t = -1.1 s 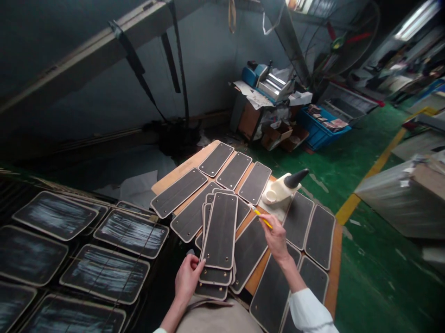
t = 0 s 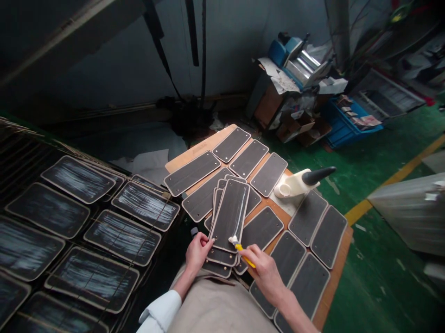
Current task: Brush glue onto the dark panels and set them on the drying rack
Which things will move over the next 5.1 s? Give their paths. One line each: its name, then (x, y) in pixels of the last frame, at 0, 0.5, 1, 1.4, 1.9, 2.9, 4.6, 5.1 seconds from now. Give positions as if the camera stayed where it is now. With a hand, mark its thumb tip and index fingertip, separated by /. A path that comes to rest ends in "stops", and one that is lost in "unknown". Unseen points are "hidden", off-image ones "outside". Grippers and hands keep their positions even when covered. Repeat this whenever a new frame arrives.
yellow-handled glue brush: (242, 252) (245, 193) (234, 254) (237, 193) (229, 236) (249, 195) (240, 259) hidden
dark panel with beige border: (230, 215) (229, 215) (229, 214) (227, 215) (228, 214) (228, 215) (229, 221) (234, 237)
left hand: (212, 239)/(207, 243) (211, 240)/(207, 244) (211, 240)/(207, 243) (210, 240)/(206, 244) (209, 241)/(207, 244) (209, 241)/(207, 243) (214, 244)/(209, 247) (214, 255)/(215, 232)
right hand: (247, 256)/(240, 252) (244, 196)/(242, 193) (239, 257)/(233, 253) (237, 196)/(234, 193) (231, 239)/(226, 236) (247, 198)/(244, 195) (241, 265)/(236, 260) unknown

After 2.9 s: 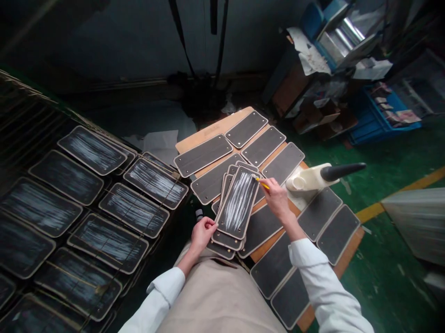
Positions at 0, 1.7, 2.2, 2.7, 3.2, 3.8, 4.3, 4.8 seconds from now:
yellow-handled glue brush: (263, 184) (249, 246) hidden hidden hidden (257, 188) (243, 243) (250, 189)
dark panel with beige border: (238, 202) (239, 207) (250, 226) (130, 182) (146, 182) stops
left hand: (216, 225)/(214, 226) (221, 228)/(216, 230) (225, 240)/(227, 218) (143, 211)/(136, 201) (162, 205)/(156, 205) (210, 233)/(205, 237) (213, 234)/(208, 239) (213, 236)/(209, 240)
right hand: (261, 187)/(258, 184) (250, 252)/(245, 247) unknown

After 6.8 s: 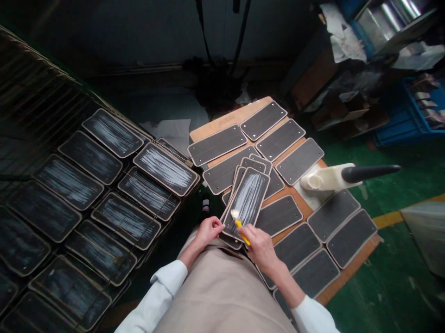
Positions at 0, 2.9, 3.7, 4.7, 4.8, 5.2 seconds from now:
yellow-handled glue brush: (241, 228) (275, 215) (272, 215) (265, 210) (267, 209) (271, 195)
dark panel with beige border: (245, 204) (147, 197) stops
left hand: (225, 225)/(222, 229) (160, 216)/(154, 216) (138, 209)/(134, 211) (140, 210)/(135, 211) (148, 212)/(142, 212) (221, 231)/(216, 234)
right hand: (245, 234)/(239, 231) (275, 225)/(278, 214) (273, 223)/(274, 213) (268, 218)/(267, 210) (269, 216)/(266, 209) (272, 200)/(269, 194)

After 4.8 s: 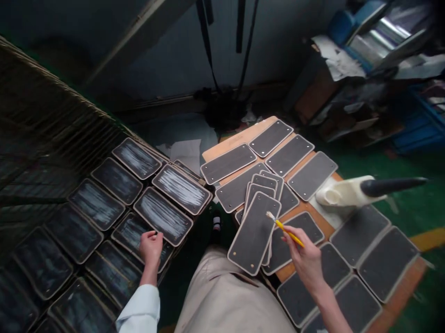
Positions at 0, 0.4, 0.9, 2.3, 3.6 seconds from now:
yellow-handled glue brush: (284, 229) (287, 214) (265, 271) (275, 215) (258, 267)
left hand: (165, 231)/(159, 231) (236, 253)/(231, 256) (238, 252)/(231, 257) (237, 257)/(235, 259) (238, 259)/(235, 258)
right hand: (287, 237)/(284, 229) (288, 219)/(285, 213) (270, 282)/(261, 277) (275, 220)/(272, 214) (263, 272)/(257, 271)

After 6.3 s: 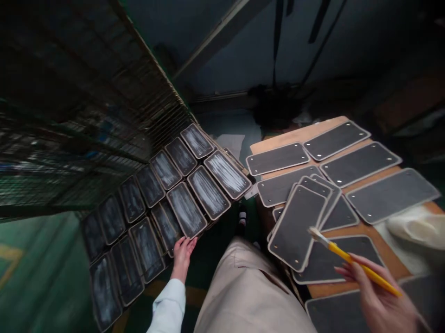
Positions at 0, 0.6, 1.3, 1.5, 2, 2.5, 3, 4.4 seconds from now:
yellow-handled glue brush: hidden (341, 214) (313, 273) (328, 249) (308, 250) (324, 223) (302, 236) (322, 228)
left hand: (186, 239)/(187, 238) (273, 245)/(271, 249) (278, 250)/(274, 252) (279, 249)/(273, 252) (278, 249)/(273, 250) (279, 248)/(274, 250) stops

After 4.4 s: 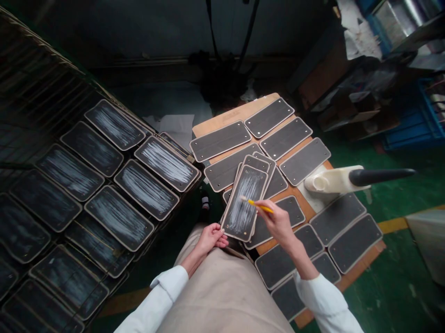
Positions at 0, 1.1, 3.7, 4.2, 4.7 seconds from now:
yellow-handled glue brush: (257, 204) (267, 189) hidden hidden hidden
dark panel with beige border: (244, 203) (245, 205) (68, 273) stops
left hand: (228, 228)/(223, 232) (228, 229)/(223, 232) (86, 301)/(85, 296) (62, 295)/(60, 298) (56, 282)/(51, 283)
right hand: (259, 209)/(254, 205) (268, 193)/(264, 188) unknown

